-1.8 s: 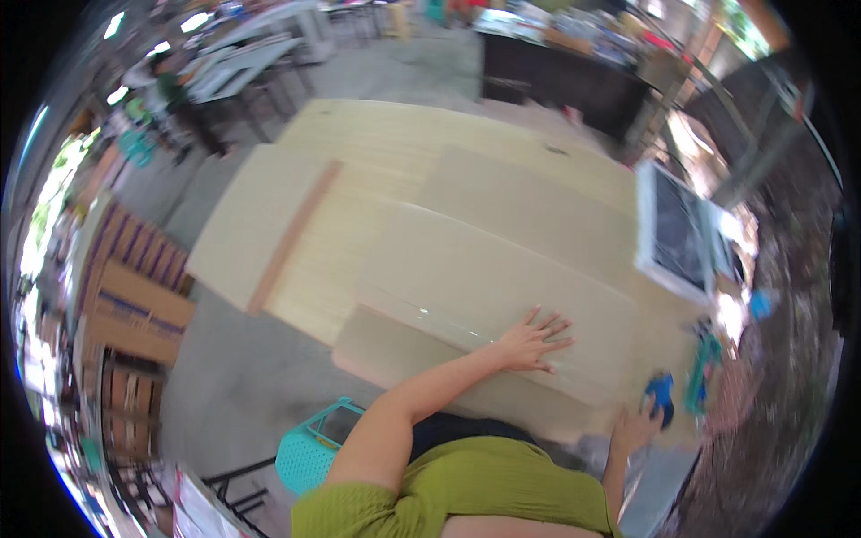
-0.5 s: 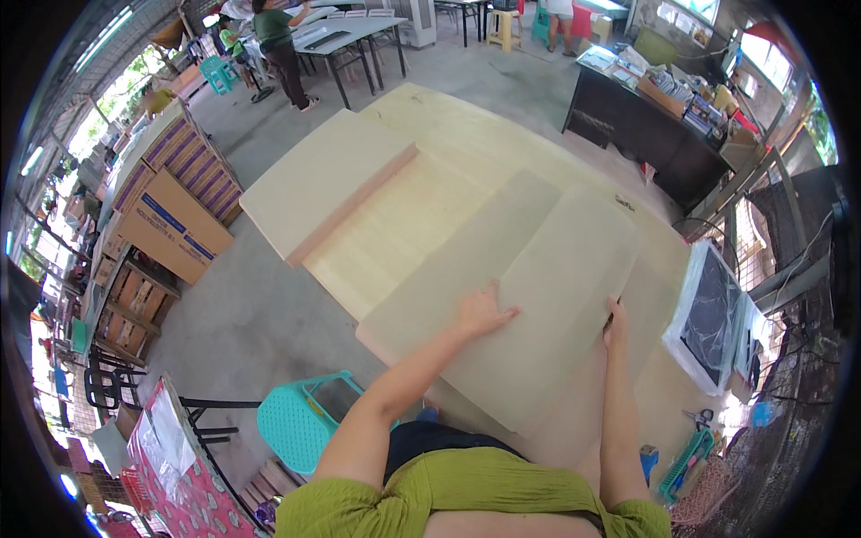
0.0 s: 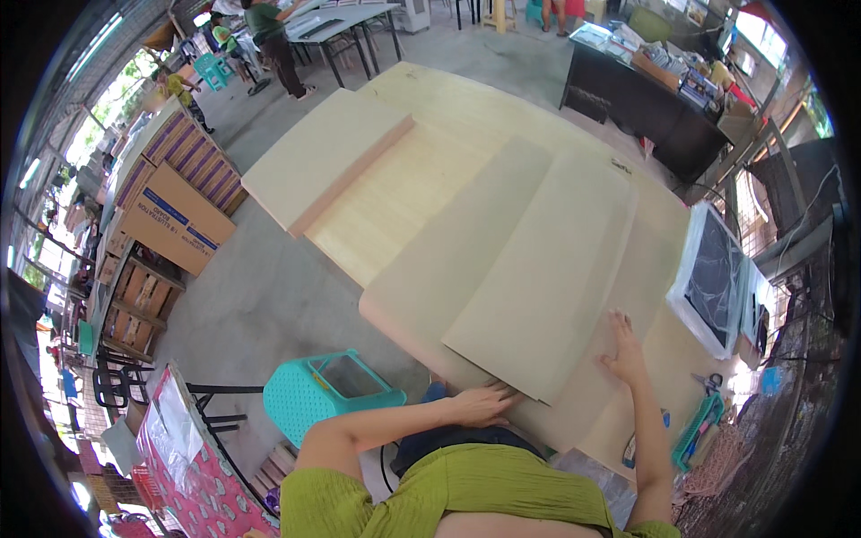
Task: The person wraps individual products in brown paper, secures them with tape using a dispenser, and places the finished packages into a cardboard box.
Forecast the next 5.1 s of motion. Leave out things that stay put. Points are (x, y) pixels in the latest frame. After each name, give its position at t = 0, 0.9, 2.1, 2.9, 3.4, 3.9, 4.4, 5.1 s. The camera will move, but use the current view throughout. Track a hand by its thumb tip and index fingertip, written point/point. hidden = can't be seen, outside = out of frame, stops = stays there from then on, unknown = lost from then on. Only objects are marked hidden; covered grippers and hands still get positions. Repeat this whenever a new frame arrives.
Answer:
brown paper-wrapped package: (552, 276) (556, 274) (546, 252) (562, 258) (572, 264) (555, 261) (570, 266) (566, 269)
left hand: (509, 421)/(523, 397) (537, 356)/(529, 348) (542, 318)/(555, 289) (513, 276)/(501, 255) (543, 308)/(532, 261) (558, 316)/(575, 296) (564, 320)/(585, 300) (529, 332)/(560, 308)
right hand: (603, 360)/(613, 313) (567, 365)/(582, 311) (556, 355)/(584, 313) (566, 352)/(585, 314) (586, 349)/(618, 330) (520, 375)/(544, 360) (592, 375)/(579, 373) (521, 405)/(515, 400)

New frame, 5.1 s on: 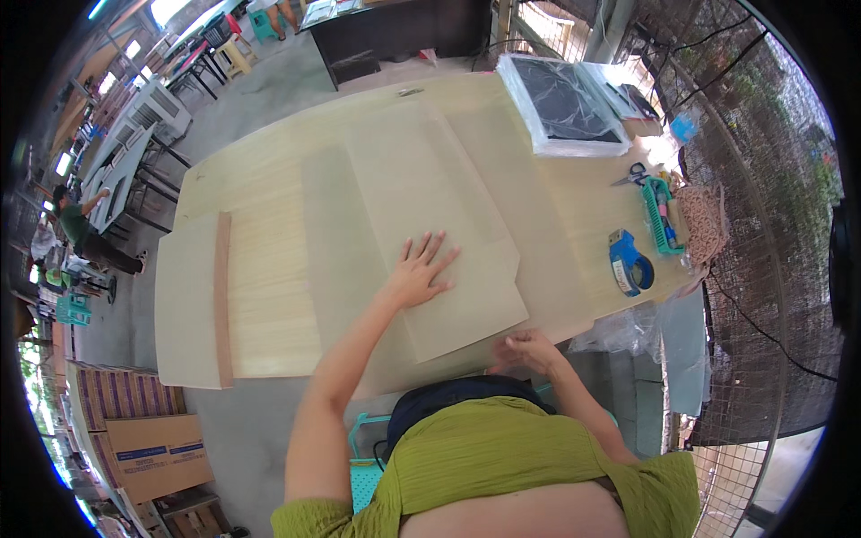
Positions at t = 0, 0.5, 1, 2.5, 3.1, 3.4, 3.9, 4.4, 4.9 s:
left hand: (453, 288)/(457, 248) (409, 328)/(453, 290) (421, 311)/(448, 274) (427, 306)/(444, 281) (422, 296)/(451, 289) (428, 321)/(450, 285) (479, 310)/(479, 304) (479, 311)/(478, 310) (460, 289)/(441, 239)
right hand: (505, 342)/(498, 343) (432, 357)/(443, 342) (458, 323)/(471, 311) (436, 344)/(446, 332) (494, 317)/(491, 327) (621, 332)/(615, 328) (515, 306)/(517, 301) (502, 295)/(501, 293) (498, 293)/(504, 288)

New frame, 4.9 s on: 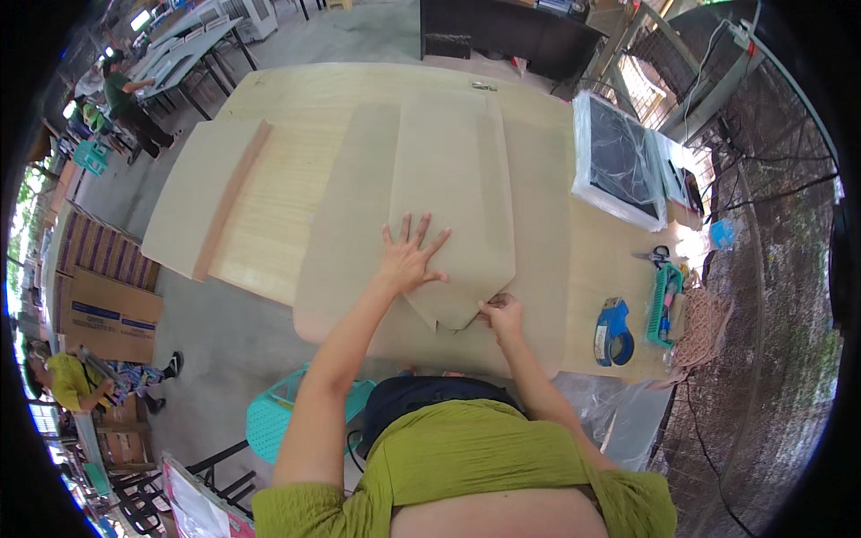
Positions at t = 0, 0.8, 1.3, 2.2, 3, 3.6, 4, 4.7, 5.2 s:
left hand: (445, 282)/(448, 228) (444, 294)/(459, 239) (429, 286)/(439, 233) (419, 288)/(429, 241) (429, 326)/(442, 291) (428, 326)/(440, 288) (433, 306)/(438, 285) (398, 282)/(388, 253) (388, 287)/(398, 266)
right hand: (479, 302)/(487, 300) (487, 290)/(480, 237) (457, 291)/(450, 233) (458, 291)/(453, 234) (485, 292)/(542, 259) (486, 316)/(513, 284) (479, 313)/(473, 284) (463, 276)/(460, 273) (443, 291)/(442, 286)

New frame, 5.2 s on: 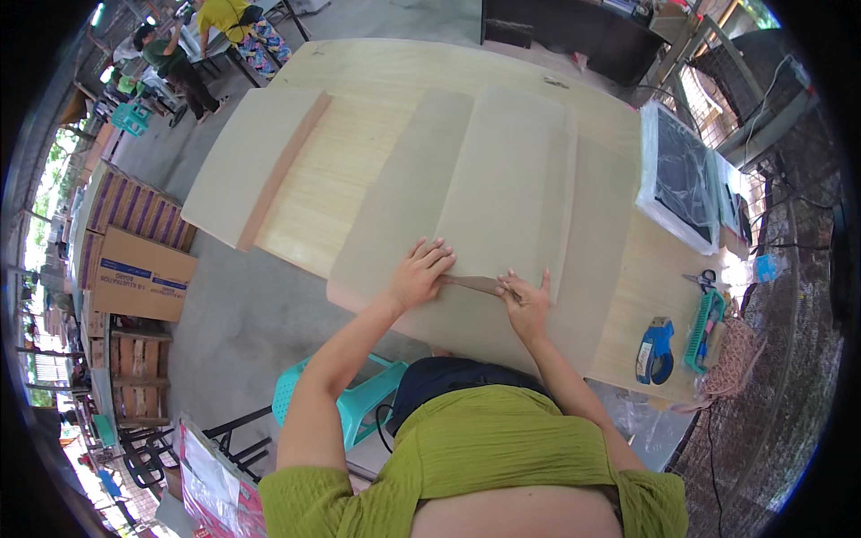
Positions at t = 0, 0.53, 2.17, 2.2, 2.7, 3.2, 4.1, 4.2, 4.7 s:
brown paper-wrapped package: (509, 188) (511, 193) (505, 187) (502, 184) (492, 179) (490, 192) (492, 189) (494, 191) (493, 184)
blue tape dispenser: (655, 351) (655, 351) (655, 351) (655, 351) (655, 351) (655, 351) (533, 242) (471, 230) (451, 228)
left hand: (446, 278)/(460, 258) (481, 281)/(479, 275) (464, 267)/(456, 254) (461, 263)/(453, 251) (456, 253)/(434, 234) (458, 254)/(406, 248) (459, 254)/(408, 248) stops
right hand: (503, 289)/(502, 284) (540, 309)/(526, 271) (484, 264)/(498, 262) (483, 262)/(496, 260) (485, 254)/(500, 257) (533, 263)/(542, 250) (544, 269)/(544, 220) (491, 249)/(477, 207) (461, 233)/(440, 217)

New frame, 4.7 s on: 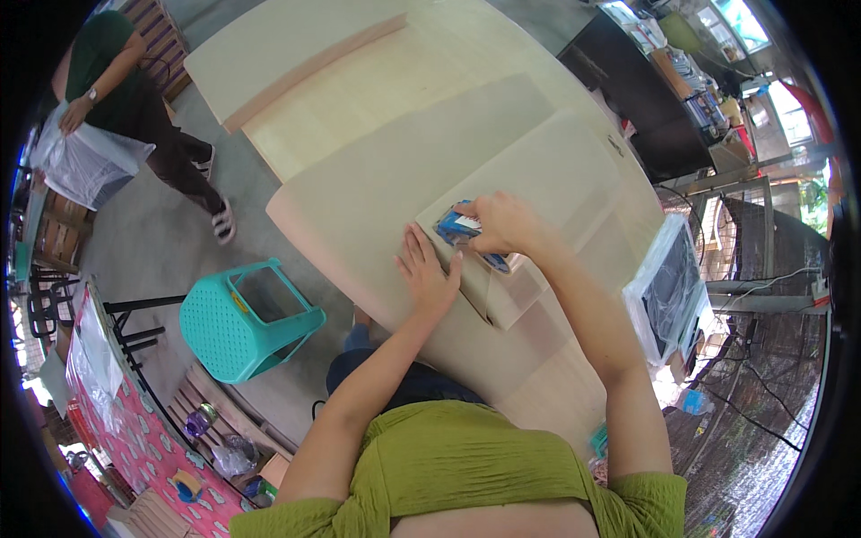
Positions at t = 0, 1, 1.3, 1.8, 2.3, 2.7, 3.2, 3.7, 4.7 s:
brown paper-wrapped package: (525, 208) (524, 215) (523, 211) (522, 205) (524, 202) (532, 211) (535, 211) (539, 249) (555, 238)
blue tape dispenser: (474, 234) (537, 308) (514, 302) (519, 246) (479, 226) (589, 392) (596, 403) stops
left hand: (459, 255)/(412, 225) (465, 252)/(468, 222) (476, 255)/(485, 226) (438, 225)/(425, 182) (429, 230)/(418, 185) (443, 179)/(437, 174) (458, 251)/(443, 213) (572, 197)/(566, 175) (498, 347)/(501, 325)
right hand: (478, 243)/(461, 213) (533, 307)/(520, 282) (518, 309)/(511, 296) (517, 278)/(540, 235) (475, 262)/(493, 223) (565, 401)/(592, 384) (566, 234)/(566, 239) (522, 341)/(509, 340) (569, 301)/(591, 276)

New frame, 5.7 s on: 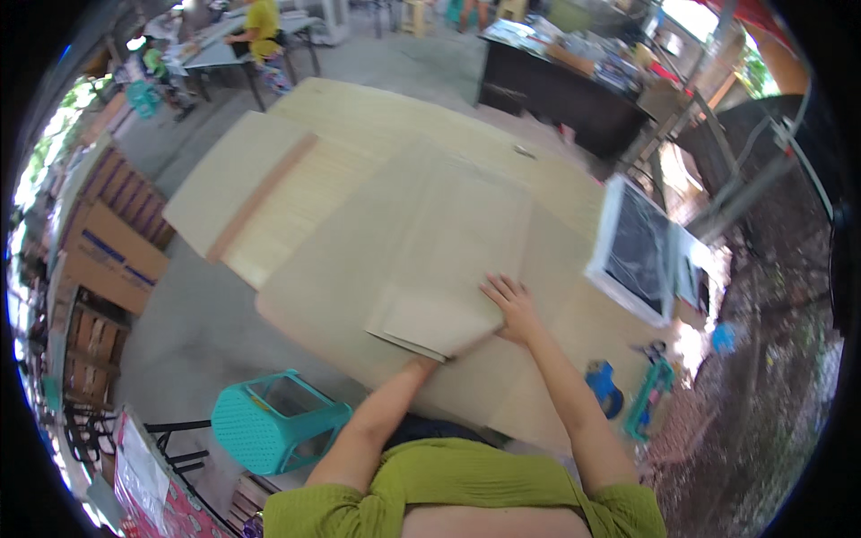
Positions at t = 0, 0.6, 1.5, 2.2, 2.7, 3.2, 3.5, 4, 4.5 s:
brown paper-wrapped package: (460, 256) (464, 249) (460, 258) (469, 251) (465, 251) (467, 249) (472, 252) (470, 251) (479, 253)
left hand: (462, 347)/(455, 333) (487, 318)/(512, 283) (478, 309)/(498, 279) (478, 309)/(499, 281) (434, 307)/(474, 277) (400, 302)/(442, 296) (407, 299)/(442, 294) (403, 300)/(442, 288) (419, 298)/(454, 284)
right hand: (495, 335)/(484, 286) (487, 319)/(515, 286) (440, 380)/(448, 376) (459, 328)/(454, 328) (409, 364)/(405, 355) (424, 328)/(448, 330) (421, 328)/(459, 332) (445, 322)/(463, 317) (387, 325)/(421, 314)

